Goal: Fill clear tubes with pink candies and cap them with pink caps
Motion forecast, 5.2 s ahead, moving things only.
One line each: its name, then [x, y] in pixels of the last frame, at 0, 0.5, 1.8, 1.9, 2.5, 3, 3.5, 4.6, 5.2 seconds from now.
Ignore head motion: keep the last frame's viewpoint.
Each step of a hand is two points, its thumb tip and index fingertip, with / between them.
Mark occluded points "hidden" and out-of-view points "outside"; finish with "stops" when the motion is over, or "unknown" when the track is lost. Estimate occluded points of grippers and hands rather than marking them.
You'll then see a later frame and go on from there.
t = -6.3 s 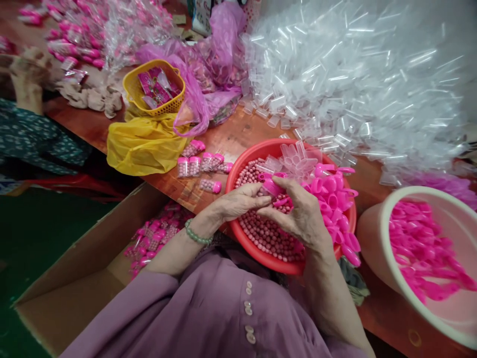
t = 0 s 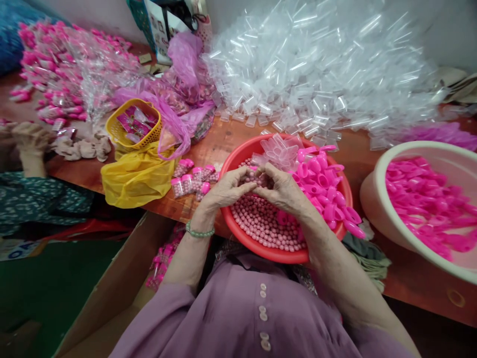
clear candy tube: [256, 178] [257, 177] [251, 176] [252, 177] [253, 181] [250, 182] [246, 171] [253, 183] [258, 198]
pink plastic cap: hidden hidden [276, 172] [275, 174] [269, 174] [266, 170] [271, 171] [277, 165] [262, 178]
left hand: [262, 187]/[260, 179] [260, 184]/[256, 175] [258, 181]/[253, 174] [259, 183]/[255, 176] [264, 186]/[258, 184] [259, 181]/[255, 181] [256, 175]/[250, 173] [258, 193]/[264, 174] [261, 199]/[272, 192]
right hand: [250, 187]/[255, 181] [248, 185]/[266, 179] [268, 159]/[269, 157] [270, 157]/[268, 158] [266, 155]/[270, 155] [275, 150]/[275, 152] [262, 171]/[258, 159] [272, 164]/[272, 159] [259, 180]/[261, 172]

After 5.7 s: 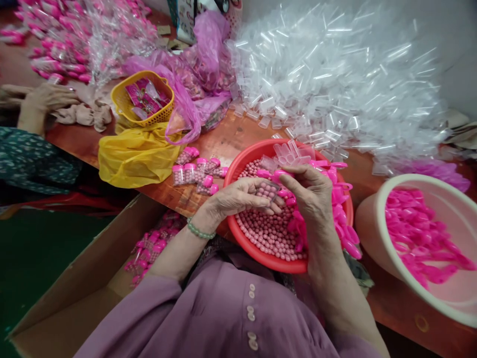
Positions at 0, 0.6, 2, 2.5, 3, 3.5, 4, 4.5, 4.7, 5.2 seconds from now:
clear candy tube: [266, 197] [262, 193] [262, 190] [256, 193] [236, 192] [197, 171] hidden hidden hidden hidden
pink plastic cap: [279, 177] [265, 174] [264, 176] [258, 180] [237, 178] [196, 162] hidden hidden hidden hidden
clear candy tube: hidden hidden hidden hidden hidden [245, 186] [250, 190] [255, 193] [256, 196] [259, 202]
pink plastic cap: hidden hidden hidden hidden hidden [249, 205] [262, 197] [282, 185] [293, 186] [304, 187]
left hand: [274, 204]/[281, 194] [278, 199]/[275, 191] [272, 190]/[276, 185] [259, 168]/[264, 177] unknown
right hand: [277, 175]/[282, 169] [268, 175]/[272, 173] [257, 195]/[261, 167] [245, 201]/[253, 171] [241, 197]/[238, 169] [249, 196]/[253, 195] [256, 206]/[253, 206] [276, 183]/[284, 180] [290, 184]/[299, 180] [301, 183]/[312, 181]

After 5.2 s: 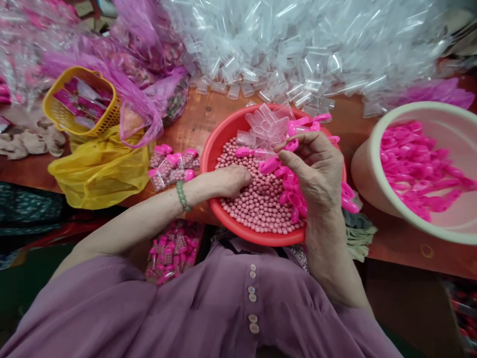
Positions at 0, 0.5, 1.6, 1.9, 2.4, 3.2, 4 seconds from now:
clear candy tube: [247, 183] [260, 176] [251, 164] [257, 169] [256, 168] [251, 174] [249, 174]
pink plastic cap: [279, 156] [303, 142] [288, 148] [288, 146] [281, 148] [263, 153] [259, 156]
left hand: [240, 185]/[243, 191] [268, 196]/[263, 183] [260, 177]/[265, 162] [262, 173]/[272, 164] [268, 175]/[273, 164] [263, 182]/[266, 174] [263, 183]/[260, 178]
right hand: [276, 152]/[288, 146] [294, 142]/[304, 136] [286, 148]/[281, 132] [285, 147]/[282, 133] [277, 152]/[274, 139] [263, 157]/[261, 143] [259, 158]/[257, 148]

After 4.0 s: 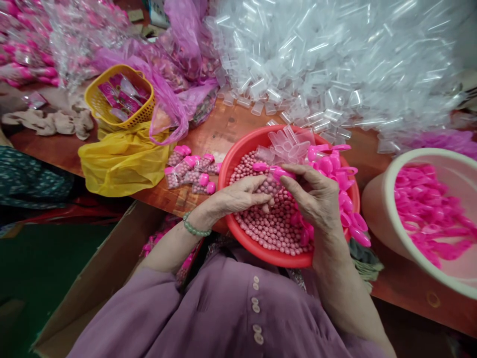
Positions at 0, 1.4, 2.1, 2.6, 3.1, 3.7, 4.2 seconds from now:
clear candy tube: [268, 190] [265, 185] [265, 182] [265, 187] [262, 190] [256, 192] [236, 189]
pink plastic cap: [281, 174] [271, 167] [269, 167] [266, 171] [263, 176] [259, 177] [237, 176]
left hand: [282, 201]/[277, 195] [279, 190]/[276, 187] [274, 191]/[274, 183] [271, 194]/[268, 190] [275, 194]/[269, 193] [259, 164]/[269, 174] [223, 156]/[228, 180]
right hand: [280, 176]/[280, 166] [275, 165]/[275, 163] [259, 177]/[266, 158] [256, 191]/[262, 159] [255, 194]/[260, 166] [248, 196]/[256, 167] [240, 200]/[239, 174]

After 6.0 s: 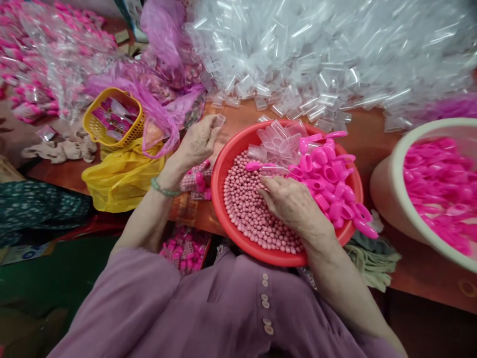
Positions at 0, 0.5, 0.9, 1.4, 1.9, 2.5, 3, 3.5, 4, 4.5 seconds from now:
clear candy tube: [218, 122] [233, 145] [247, 166] [268, 199] [261, 190] [249, 174] [244, 168] [243, 165] [230, 161] [230, 159]
left hand: [221, 133]/[224, 128] [243, 192]/[243, 197] [250, 202]/[255, 209] [264, 216]/[277, 201] [263, 212]/[277, 195] [253, 191]/[255, 172] [247, 184]/[253, 173] [248, 177]/[250, 164] [241, 168]/[238, 154] [240, 165]/[236, 156]
right hand: [264, 188]/[263, 189] [269, 183]/[265, 179] [273, 185]/[266, 179] [282, 169]/[274, 170] [282, 170]/[274, 170] [268, 167]/[264, 165] [263, 165]/[263, 160] [271, 159]/[267, 153] [251, 161]/[247, 158] [254, 164]/[251, 162]

